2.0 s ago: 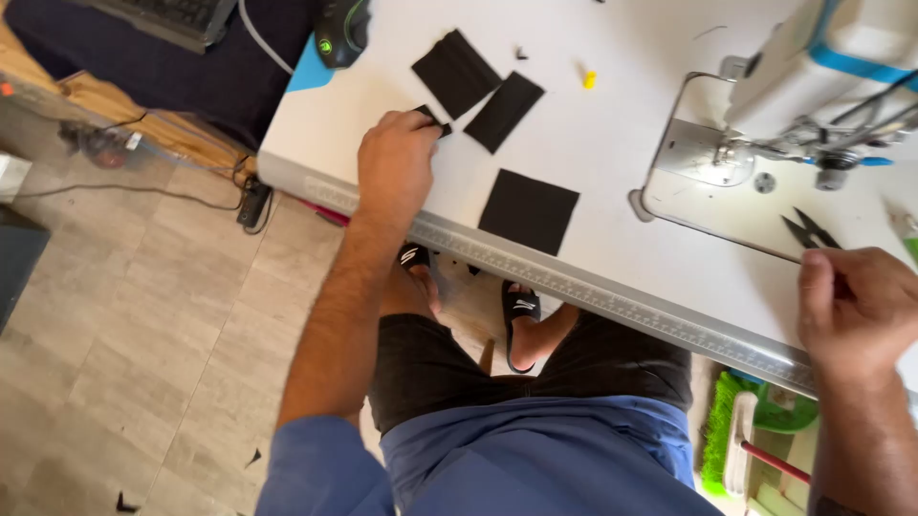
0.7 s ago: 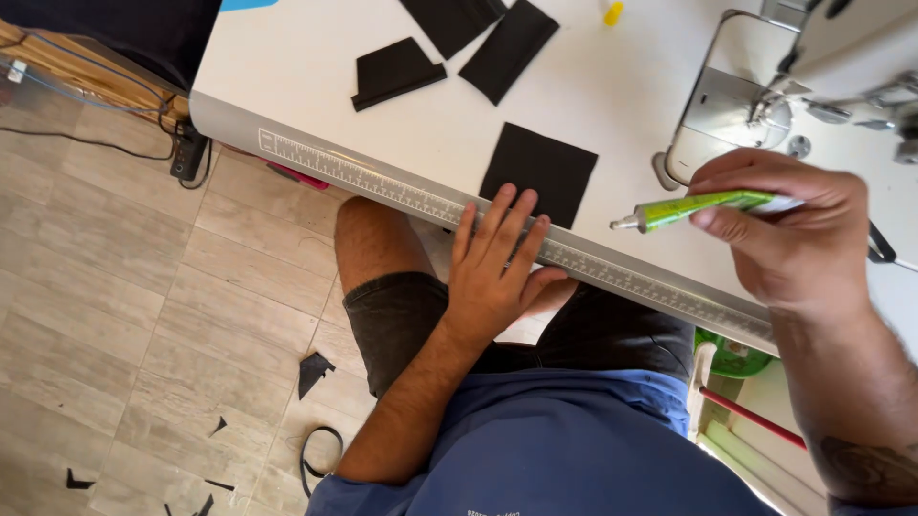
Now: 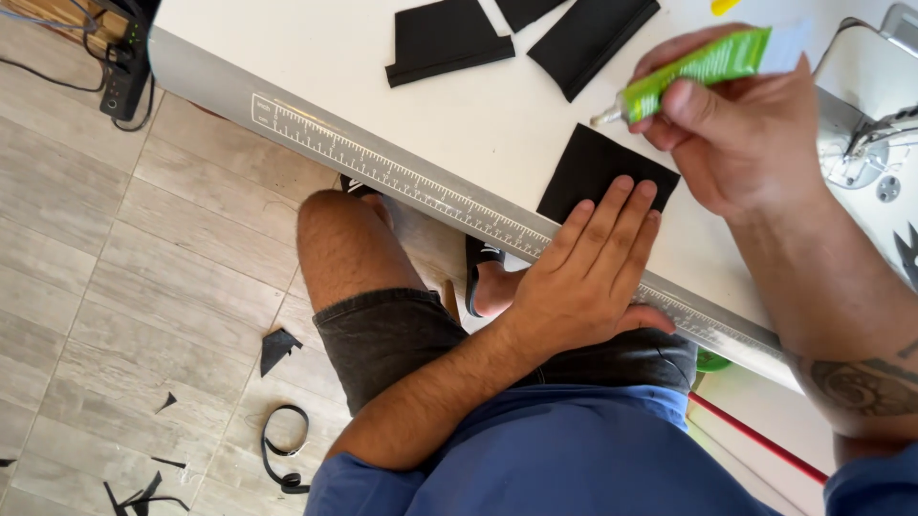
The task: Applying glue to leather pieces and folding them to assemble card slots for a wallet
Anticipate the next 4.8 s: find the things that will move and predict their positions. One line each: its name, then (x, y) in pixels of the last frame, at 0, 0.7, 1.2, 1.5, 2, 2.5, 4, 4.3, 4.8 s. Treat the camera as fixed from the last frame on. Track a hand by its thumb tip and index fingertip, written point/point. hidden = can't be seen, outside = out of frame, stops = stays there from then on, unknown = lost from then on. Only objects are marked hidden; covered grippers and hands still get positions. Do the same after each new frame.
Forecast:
green glue tube: (703, 69) (634, 121) (630, 116) (627, 117) (626, 120) (603, 152) (587, 179) (597, 165) (583, 185)
black rectangular leather panel: (602, 175) (596, 180) (593, 178) (592, 178) (592, 179) (584, 187) (578, 162) (577, 174) (578, 154)
left hand: (688, 336)/(652, 211) (685, 337)/(651, 217) (685, 335)/(652, 217) (686, 333)/(652, 217) (687, 334)/(651, 219) (685, 334)/(645, 232) (685, 336)/(640, 239) (687, 337)/(643, 235) (687, 331)/(636, 243)
right hand: (670, 97)/(652, 65) (590, 115)/(607, 122) (589, 110)/(609, 114) (587, 110)/(608, 117) (581, 115)/(600, 123) (561, 151)/(576, 162) (552, 175)/(565, 184) (566, 162)/(580, 164) (557, 177)/(562, 190)

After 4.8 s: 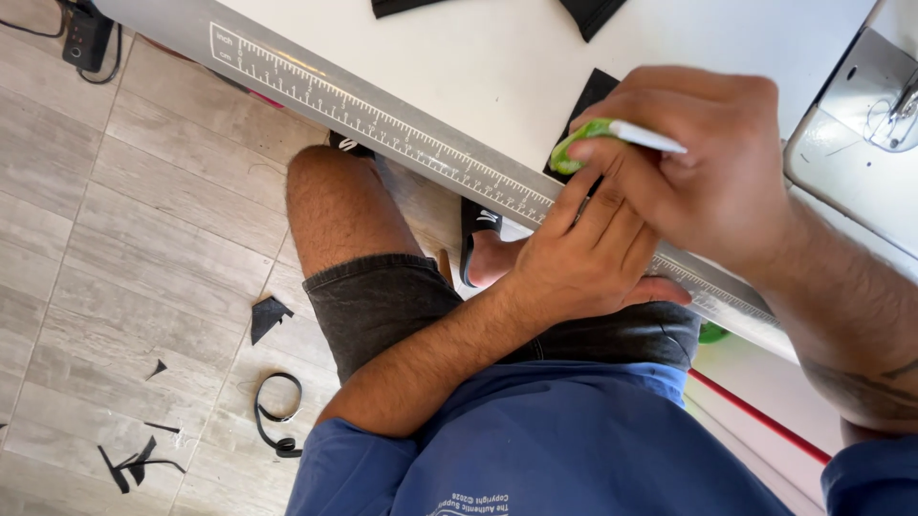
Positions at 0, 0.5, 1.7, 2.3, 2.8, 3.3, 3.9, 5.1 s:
green glue tube: (602, 133) (613, 118) (654, 61) (662, 56) (634, 115) (608, 148) (632, 172) (706, 221)
black rectangular leather panel: (592, 103) (595, 100) (606, 133) (607, 133) (598, 103) (606, 148) stops
left hand: (702, 305)/(650, 208) (702, 310)/(659, 200) (705, 312)/(671, 180) (706, 310)/(671, 181) (700, 305)/(662, 197) (642, 349)/(599, 261) (605, 288)/(549, 195) (606, 283)/(548, 192)
right hand: (569, 126)/(575, 142) (570, 124)/(579, 128) (604, 48)/(622, 72) (609, 45)/(626, 71) (577, 119)/(597, 126) (565, 150)/(583, 152) (596, 168)/(611, 174) (670, 222)/(682, 212)

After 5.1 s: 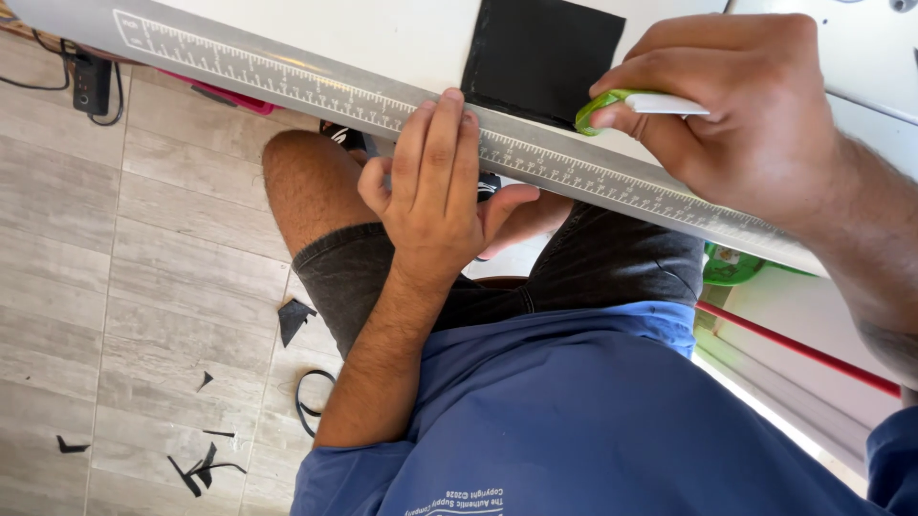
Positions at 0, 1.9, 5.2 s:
green glue tube: (621, 102) (608, 3) (599, 20)
black rectangular leather panel: (542, 60) (563, 48) hidden
left hand: (536, 193)/(470, 114) (534, 30)/outside unknown
right hand: (582, 111)/(598, 99) (808, 58)/(805, 75) (557, 41)/(571, 35)

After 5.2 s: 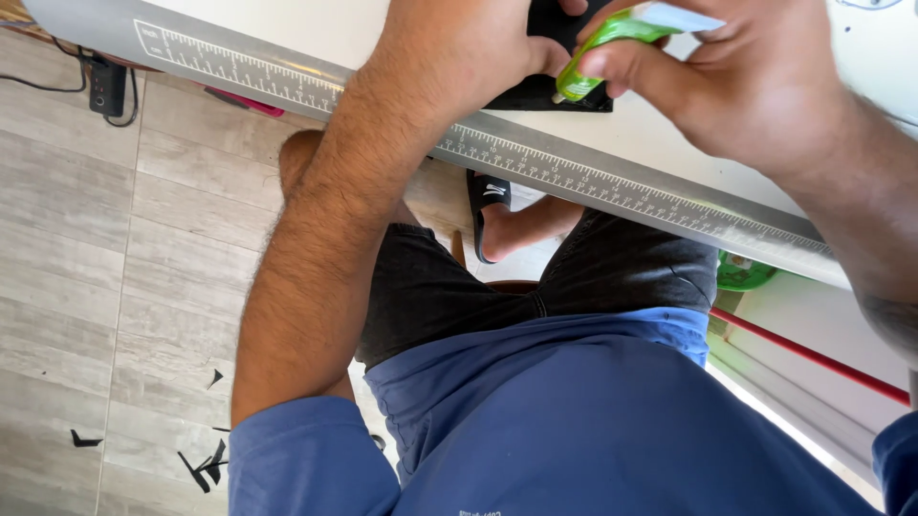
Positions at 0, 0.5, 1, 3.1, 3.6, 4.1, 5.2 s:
green glue tube: (625, 32) outside outside hidden hidden hidden hidden
black tapered leather card slot piece: hidden outside outside outside outside outside (563, 18)
right hand: (582, 52)/(596, 46) outside outside unknown

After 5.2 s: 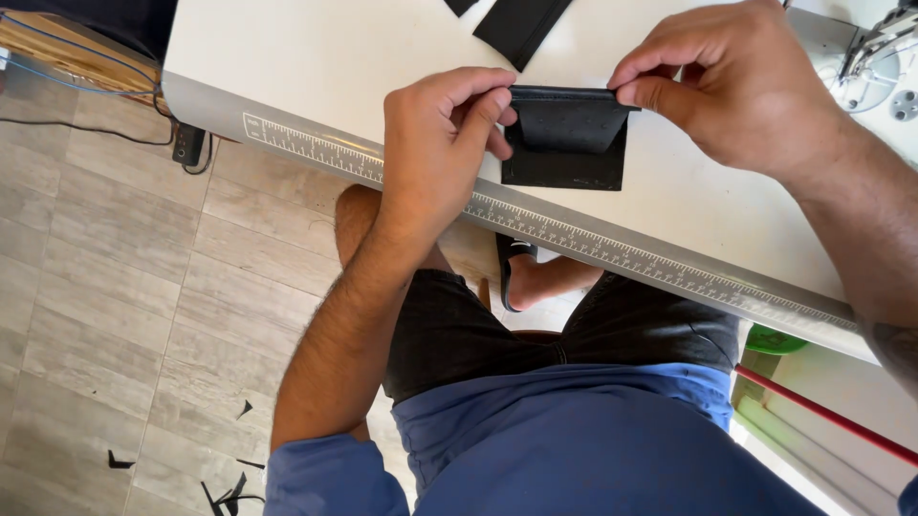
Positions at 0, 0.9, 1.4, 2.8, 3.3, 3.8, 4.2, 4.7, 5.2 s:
black tapered leather card slot piece: (565, 118) (560, 130) (562, 131) (561, 132) (561, 133) (562, 135) (562, 140) stops
left hand: (503, 92)/(520, 81) (505, 98)/(508, 95) (503, 96)/(506, 90) (502, 96)/(508, 95) (499, 95)/(508, 94) (498, 98)/(505, 100) (500, 107)/(502, 108) stops
right hand: (615, 86)/(612, 88) (603, 93)/(607, 98) (608, 95)/(608, 97) (615, 109)/(615, 104) (627, 104)/(618, 103) stops

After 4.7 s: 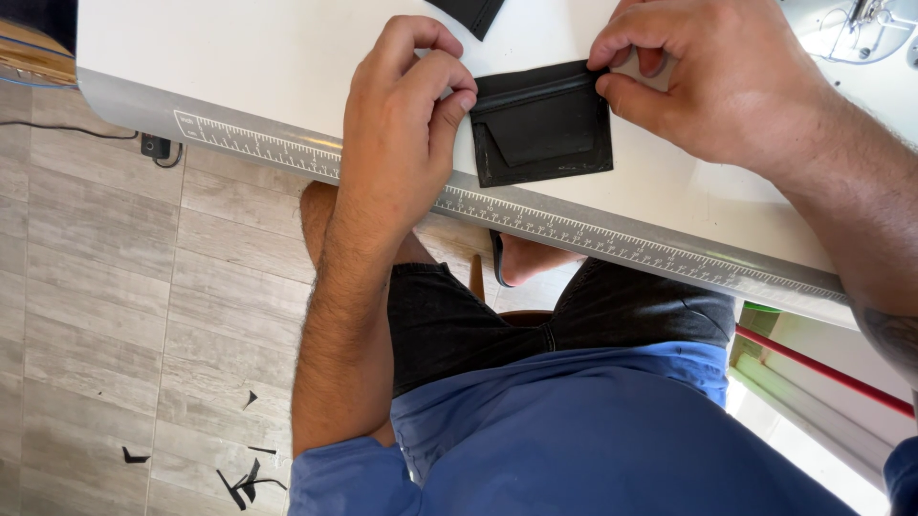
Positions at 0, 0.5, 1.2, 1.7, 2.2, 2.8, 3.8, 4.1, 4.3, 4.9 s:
black rectangular leather panel: (541, 138) (540, 138) (539, 139) (537, 143) (536, 145) (573, 154) (535, 141) stops
black tapered leather card slot piece: (539, 120) (539, 119) (541, 120) (538, 126) (539, 129) (579, 125) (535, 127) stops
left hand: (460, 92)/(464, 97) (462, 85)/(464, 89) (471, 87)/(471, 88) (470, 88)/(470, 91) (474, 91)/(472, 92) (581, 94)/(584, 109) (468, 22)/(476, 23) (449, 90)/(455, 72) (469, 82)/(467, 85) outside
right hand: (608, 79)/(601, 69) (608, 74)/(599, 68) (621, 94)/(606, 72) (623, 101)/(615, 86) (634, 101)/(608, 87) (646, 82)/(601, 87) (637, 77)/(608, 86) (621, 86)/(608, 79) (601, 96)/(606, 84) (650, 8)/(661, 16)

